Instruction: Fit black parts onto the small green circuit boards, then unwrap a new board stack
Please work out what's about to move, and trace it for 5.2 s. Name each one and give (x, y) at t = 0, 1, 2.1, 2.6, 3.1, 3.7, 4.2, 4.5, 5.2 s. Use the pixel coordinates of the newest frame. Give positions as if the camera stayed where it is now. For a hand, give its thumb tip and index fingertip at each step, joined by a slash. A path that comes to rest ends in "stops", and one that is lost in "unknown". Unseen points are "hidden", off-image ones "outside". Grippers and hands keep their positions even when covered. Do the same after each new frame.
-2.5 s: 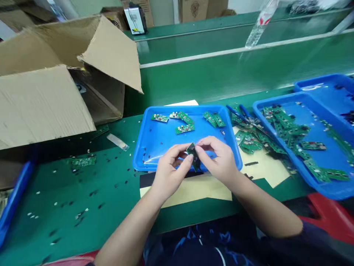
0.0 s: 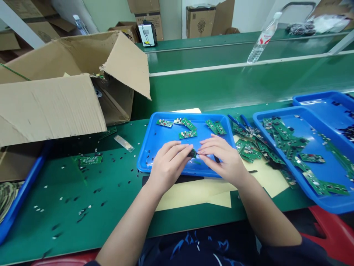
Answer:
small green circuit board: (191, 154) (191, 157) (199, 164) (200, 163) (198, 164) (199, 167) (276, 140) hidden hidden
small green circuit board: (220, 129) (220, 129) (220, 129) (220, 129) (220, 129) (220, 129) (220, 129) (220, 129) (195, 142)
thin black flexible strip: hidden (194, 158) hidden hidden (201, 160) (195, 127) (279, 110) (280, 112) (197, 110)
left hand: (189, 158)/(194, 149) (184, 158)/(191, 152) (201, 167)/(200, 152) (201, 166)/(198, 151) (198, 160)/(195, 149) (200, 162)/(197, 153) (197, 155)/(196, 161) (190, 151)/(190, 163) (188, 152)/(194, 147)
right hand: (202, 156)/(199, 158) (196, 163)/(195, 165) (203, 160)/(208, 165) (201, 156)/(207, 163) (203, 160)/(210, 166) (200, 156)/(207, 128) (283, 128)/(288, 107) (265, 128)/(284, 107) (207, 144)/(210, 121)

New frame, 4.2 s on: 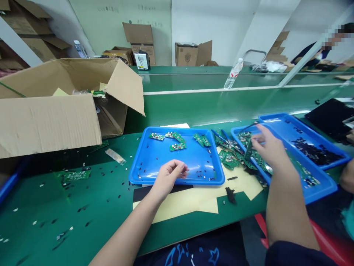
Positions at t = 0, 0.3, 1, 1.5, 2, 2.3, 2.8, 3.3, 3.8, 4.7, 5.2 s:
small green circuit board: (205, 140) (205, 140) (186, 151) (170, 161) (166, 163) (169, 166) (168, 166) (174, 167) (178, 178) (176, 175) (188, 175)
thin black flexible strip: (247, 127) (249, 128) (185, 126) (184, 144) (180, 167) (181, 169) (177, 192) (189, 174) (182, 167) (187, 164) (195, 158)
left hand: (186, 163)/(186, 170) (181, 161)/(181, 172) (179, 161)/(184, 158) (173, 160)/(175, 159) (179, 165)/(177, 161) (183, 168)/(180, 170) (181, 169)/(177, 172) (185, 167)/(185, 165) (182, 168)/(184, 179) (179, 162)/(181, 179) (188, 174)/(187, 191)
right hand: (252, 141)/(253, 125) (241, 141)/(251, 125) (195, 154)/(196, 135) (193, 161)/(199, 144) (190, 165)/(184, 163) (189, 165)/(181, 165) (187, 162)/(183, 151) (189, 161)/(189, 163) (186, 170)/(187, 174) (187, 165)/(186, 168) (193, 161)/(191, 144)

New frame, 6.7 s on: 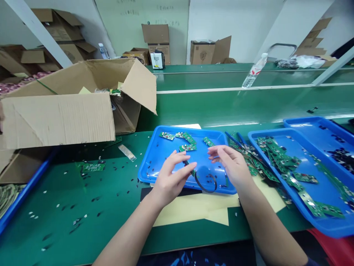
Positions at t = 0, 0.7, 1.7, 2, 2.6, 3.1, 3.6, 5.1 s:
small green circuit board: (184, 160) (190, 167) (194, 175) (195, 168) (193, 172) (188, 167) (183, 160) (187, 173)
thin black flexible strip: (203, 188) (201, 179) (197, 177) (208, 172) (198, 167) (193, 155) (210, 180) (197, 145)
left hand: (187, 171)/(196, 167) (188, 170)/(191, 158) (196, 175)/(200, 167) (197, 176)/(199, 162) (194, 175)/(194, 164) (190, 172)/(192, 164) (185, 173)/(195, 170) (191, 167)/(190, 161)
right hand: (218, 149)/(211, 152) (194, 171)/(192, 164) (200, 170)/(195, 163) (201, 168)/(196, 162) (202, 168)/(198, 169) (239, 151)/(237, 138) (199, 172)/(199, 183) (203, 165)/(203, 148)

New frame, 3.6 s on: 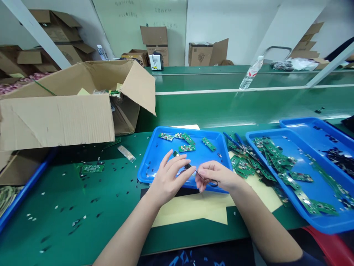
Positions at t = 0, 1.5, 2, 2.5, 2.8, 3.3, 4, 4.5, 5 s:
small green circuit board: (182, 160) (186, 173) (255, 159) hidden hidden hidden hidden hidden hidden
small green circuit board: hidden hidden hidden hidden hidden (203, 161) (193, 163) (183, 170) (181, 170)
thin black flexible strip: (208, 180) (196, 146) (258, 134) (238, 135) (227, 136) (212, 139) (200, 149) (195, 166) (192, 165)
left hand: (184, 173)/(194, 170) (189, 166)/(189, 161) (188, 163)/(184, 170) (187, 162)/(184, 171) (188, 166)/(186, 175) (196, 172)/(193, 162) (191, 165)/(195, 160) (194, 170)/(190, 169) (193, 172)/(186, 175)
right hand: (198, 171)/(198, 183) (201, 165)/(201, 149) (260, 147)/(261, 133) (244, 148)/(242, 132) (233, 144)/(229, 133) (212, 155)/(216, 140) (200, 168)/(207, 150) (199, 174)/(194, 170) (192, 176)/(193, 153)

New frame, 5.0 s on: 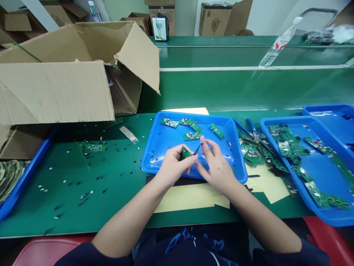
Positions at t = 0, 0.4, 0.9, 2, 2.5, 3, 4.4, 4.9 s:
small green circuit board: (186, 154) (190, 158) (196, 162) (196, 169) (196, 166) (196, 169) (202, 151) (198, 157)
thin black flexible strip: (197, 149) (202, 155) (210, 149) (202, 159) (201, 158) (200, 158) (209, 147) (214, 145)
left hand: (200, 158)/(191, 160) (203, 164)/(195, 164) (204, 158)/(207, 155) (200, 162)/(201, 173) (199, 158)/(203, 167) (197, 160)/(207, 162) (199, 155)/(207, 146) (202, 162)/(208, 148)
right hand: (197, 161)/(201, 136) (201, 160)/(198, 148) (215, 150)/(215, 153) (205, 162)/(206, 167) (204, 163)/(206, 167) (204, 162)/(205, 167) (213, 152)/(212, 152) (210, 154)/(212, 156)

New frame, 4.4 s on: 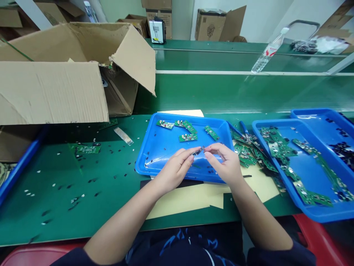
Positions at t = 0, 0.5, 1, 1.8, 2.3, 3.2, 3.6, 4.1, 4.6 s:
small green circuit board: (196, 153) (192, 159) (186, 152) (193, 157) (194, 156) (195, 155) (198, 165) (196, 166) (193, 157)
thin black flexible strip: (203, 149) (208, 147) (201, 152) (208, 168) (207, 166) (200, 156) (203, 155) (203, 155) (204, 151)
left hand: (193, 157)/(201, 148) (196, 163)/(202, 149) (192, 157)/(193, 146) (193, 161)/(200, 149) (194, 161)/(199, 149) (197, 163)/(199, 148) (201, 168)/(205, 154) (201, 168)/(204, 160) (196, 164)/(199, 153)
right hand: (206, 153)/(206, 153) (204, 155)/(205, 158) (204, 165)/(199, 165) (200, 161)/(202, 170) (201, 160)/(205, 169) (200, 162)/(201, 164) (206, 155)/(208, 152) (209, 154)/(206, 155) (211, 153)/(209, 151)

